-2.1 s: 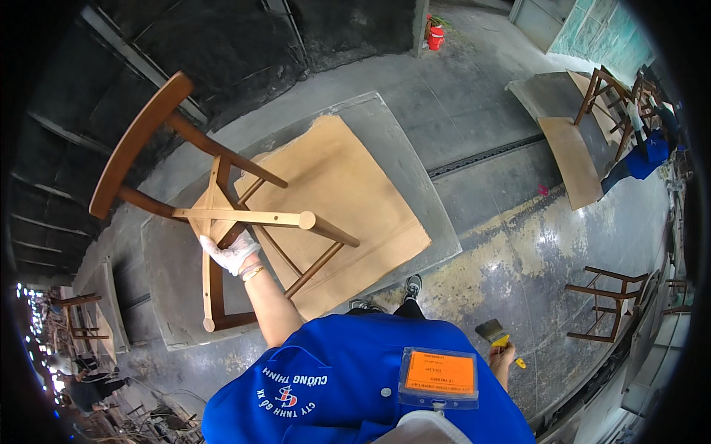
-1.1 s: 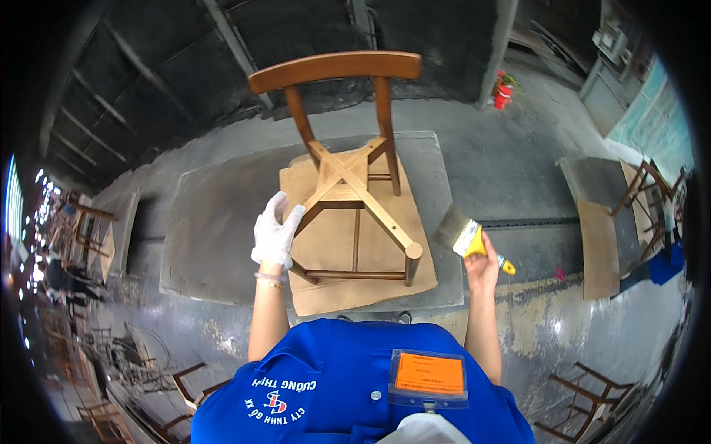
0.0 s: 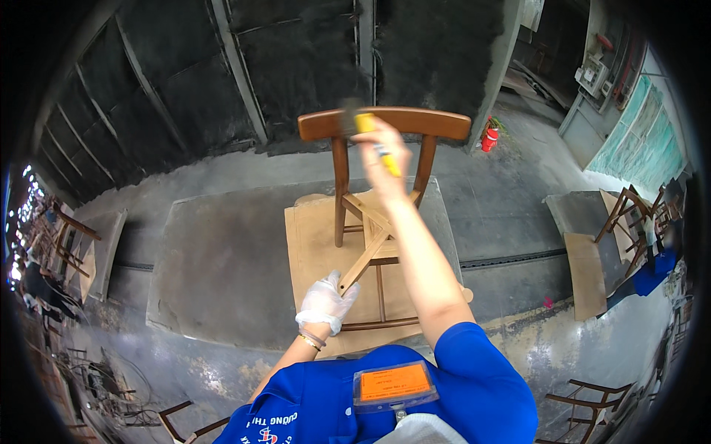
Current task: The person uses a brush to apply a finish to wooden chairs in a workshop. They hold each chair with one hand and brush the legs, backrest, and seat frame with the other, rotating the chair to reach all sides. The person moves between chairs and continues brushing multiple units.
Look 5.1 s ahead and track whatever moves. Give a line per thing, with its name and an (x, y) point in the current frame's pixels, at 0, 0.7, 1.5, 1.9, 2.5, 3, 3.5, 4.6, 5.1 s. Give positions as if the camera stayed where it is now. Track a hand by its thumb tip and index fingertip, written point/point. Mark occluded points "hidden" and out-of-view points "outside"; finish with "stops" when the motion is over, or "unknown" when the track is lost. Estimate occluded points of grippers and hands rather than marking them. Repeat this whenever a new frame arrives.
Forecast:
wooden chair frame: (375, 225) (389, 228) (390, 228) (392, 229) (392, 227) (391, 228) (388, 227) (394, 226) (397, 224)
yellow-handled paintbrush: (367, 128) (470, 86) (333, 95) (484, 87) (466, 137) (483, 163) (450, 166) (355, 214) (496, 333)
left hand: (355, 289)/(336, 276) (363, 295)/(345, 280) (366, 297)/(349, 285) (369, 298)/(352, 278) (364, 299)/(345, 271) (357, 297)/(338, 276) (357, 296)/(338, 281) (358, 291)/(341, 276) (345, 294)/(330, 278)
right hand: (367, 147)/(362, 141) (458, 97)/(462, 96) (337, 85)/(337, 81) (472, 98)/(474, 92) (455, 147)/(450, 143) (477, 162)/(482, 166) (449, 175)/(456, 177) (361, 230)/(358, 228) (496, 343)/(502, 346)

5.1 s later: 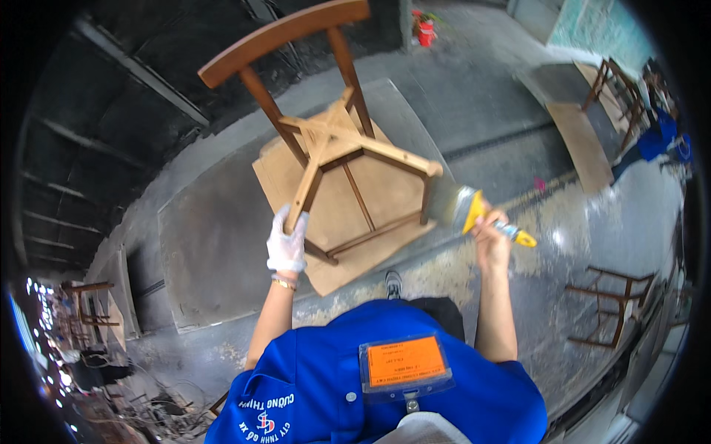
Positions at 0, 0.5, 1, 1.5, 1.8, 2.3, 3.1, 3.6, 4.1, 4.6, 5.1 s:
wooden chair frame: (330, 133) (329, 131) (314, 105) (311, 108) (306, 103) (303, 103) (290, 122) (295, 121) (293, 133) (319, 110) (337, 89)
yellow-handled paintbrush: (474, 212) (494, 214) (454, 210) (463, 241) (453, 179) (385, 217) (288, 246) (342, 271) (349, 266) (364, 259) (485, 185)
left hand: (304, 218)/(286, 209) (260, 172)/(251, 164) (238, 136)/(236, 131) (228, 115)/(229, 111) (228, 111)/(229, 107) (238, 113)/(239, 109) (235, 109)/(250, 114) (251, 98)/(253, 93) (255, 109)/(261, 102) (257, 106)/(265, 100) (257, 112)/(264, 107)
right hand: (478, 223)/(487, 225) (499, 210)/(506, 211) (458, 207)/(463, 206) (464, 228)/(469, 228) (448, 189)/(453, 191) (382, 229)/(383, 230) (292, 269)/(291, 264) (345, 273)/(349, 274) (357, 270)/(363, 269) (359, 265)/(360, 267) (483, 197)/(489, 198)

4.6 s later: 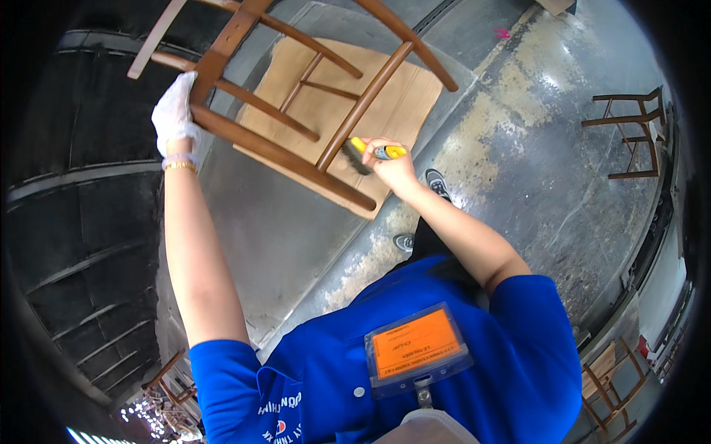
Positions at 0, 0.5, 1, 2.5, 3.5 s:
wooden chair frame: (244, 53) (251, 30) (253, 31) (283, 55) (288, 32)
yellow-handled paintbrush: (364, 152) (437, 29) (414, 9) (524, 135) (475, 2)
left hand: (186, 81)/(192, 73) (188, 84)/(193, 78) (201, 90)/(198, 85) (249, 120)/(230, 149) (186, 56)/(198, 74)
right hand: (364, 162)/(364, 162) (442, 41)/(449, 38) (416, 9)/(422, 5) (525, 129)/(527, 126) (495, 16)/(503, 17)

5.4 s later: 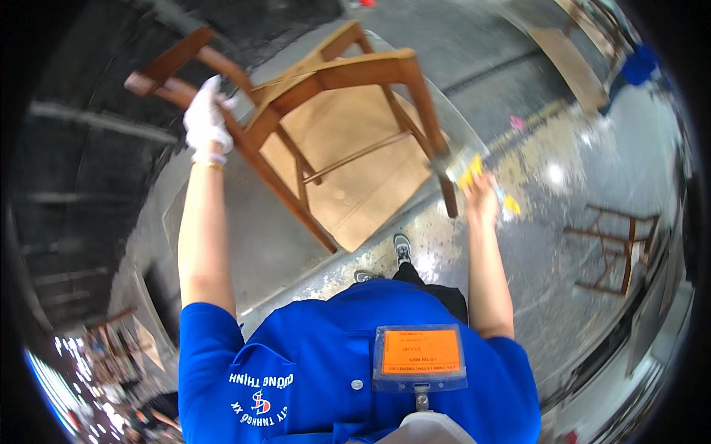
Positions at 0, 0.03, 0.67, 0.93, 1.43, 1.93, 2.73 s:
wooden chair frame: (283, 98) (285, 94) (282, 95) (301, 81) (282, 93) (307, 76) (290, 96)
yellow-handled paintbrush: (472, 172) (476, 188) (341, 108) (313, 134) (285, 77) (315, 199) (321, 226)
left hand: (213, 80)/(219, 89) (215, 80)/(220, 91) (198, 64)/(202, 65) (216, 52)/(218, 52) (211, 54)/(217, 57) (200, 53)/(212, 56) (227, 37)/(228, 47)
right hand: (474, 171)/(480, 170) (477, 181)/(483, 180) (340, 115)/(334, 103) (315, 134)/(323, 139) (285, 90)/(292, 94) (326, 219)/(324, 219) (330, 240)/(325, 237)

